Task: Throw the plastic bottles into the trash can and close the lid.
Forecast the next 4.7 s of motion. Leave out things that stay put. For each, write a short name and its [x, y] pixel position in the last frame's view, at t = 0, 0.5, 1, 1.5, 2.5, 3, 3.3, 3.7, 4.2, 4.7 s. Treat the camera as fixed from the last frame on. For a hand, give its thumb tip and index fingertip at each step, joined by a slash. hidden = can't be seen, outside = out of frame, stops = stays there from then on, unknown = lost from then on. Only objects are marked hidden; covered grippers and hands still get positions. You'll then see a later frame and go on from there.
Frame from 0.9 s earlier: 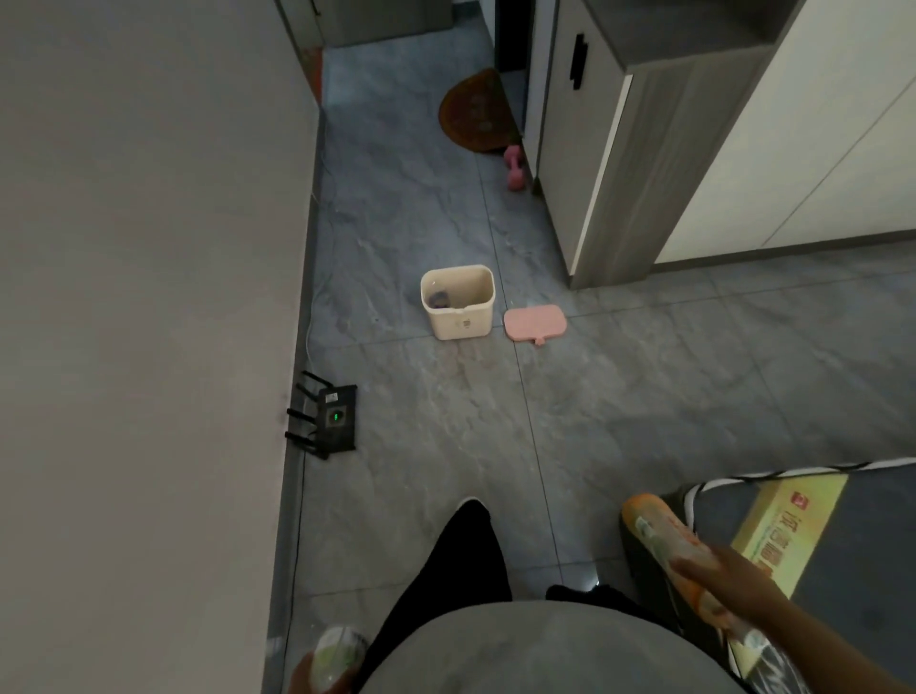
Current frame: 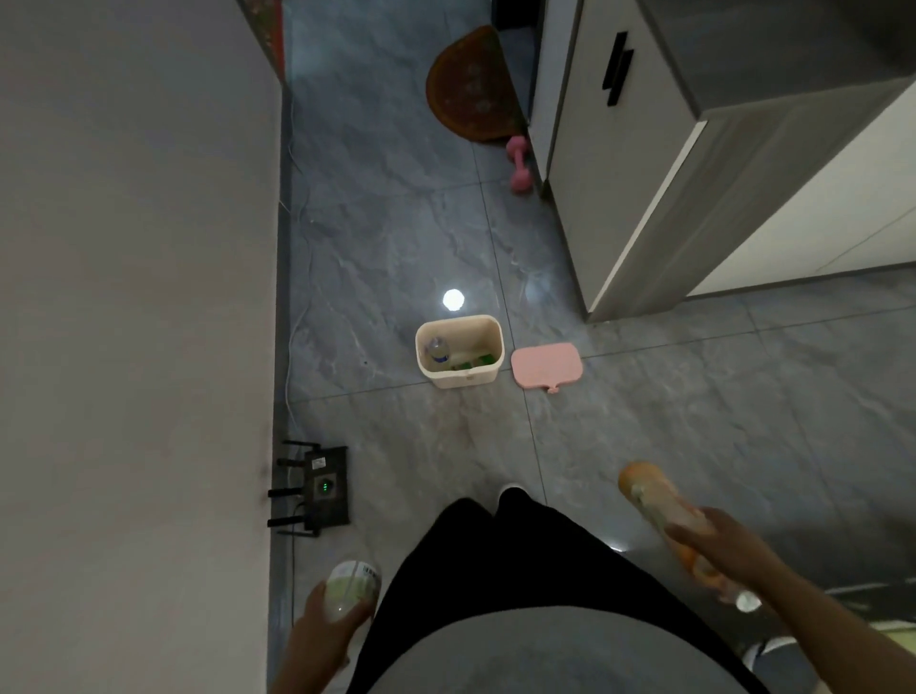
orange-label plastic bottle with white cap: [684, 532] [614, 467] [508, 366] [484, 353] [485, 340] [485, 340] [485, 340] [485, 340] [485, 340] hidden
clear bottle with pale green label and cap: [351, 592] [339, 478] [415, 381] [461, 366] [463, 361] [463, 361] [463, 361] [463, 361] [463, 361] hidden
pink trash can lid: [547, 366] [547, 366] [547, 366] [547, 366] [547, 366] [547, 366] [547, 366] [546, 365] [547, 339] [487, 335]
left hand: [370, 600]/[332, 579] [351, 459]/[324, 449] [423, 357]/[407, 361] [470, 350]/[453, 357] [422, 362]/[420, 365] [427, 351]/[419, 357] [427, 351]/[417, 353] [428, 353]/[420, 353] [419, 354]/[422, 366] [422, 347]/[427, 354]
right hand: [671, 536]/[686, 536] [592, 458]/[612, 457] [490, 354]/[505, 355] [467, 344]/[485, 346] [520, 372]/[525, 379] [544, 387]/[555, 393] [548, 388]/[547, 393] [550, 387]/[548, 390] [538, 369]/[538, 367] [494, 362]/[495, 361]

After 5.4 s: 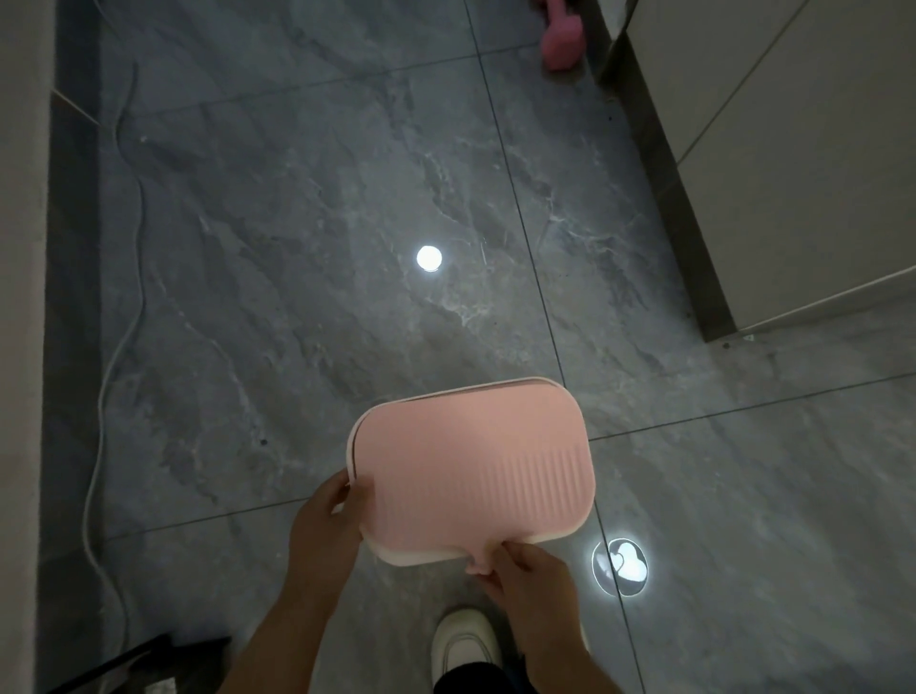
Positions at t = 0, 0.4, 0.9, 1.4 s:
right hand: [482, 548]/[477, 570] [490, 539]/[497, 547] [497, 506]/[494, 548] [498, 508]/[497, 548]

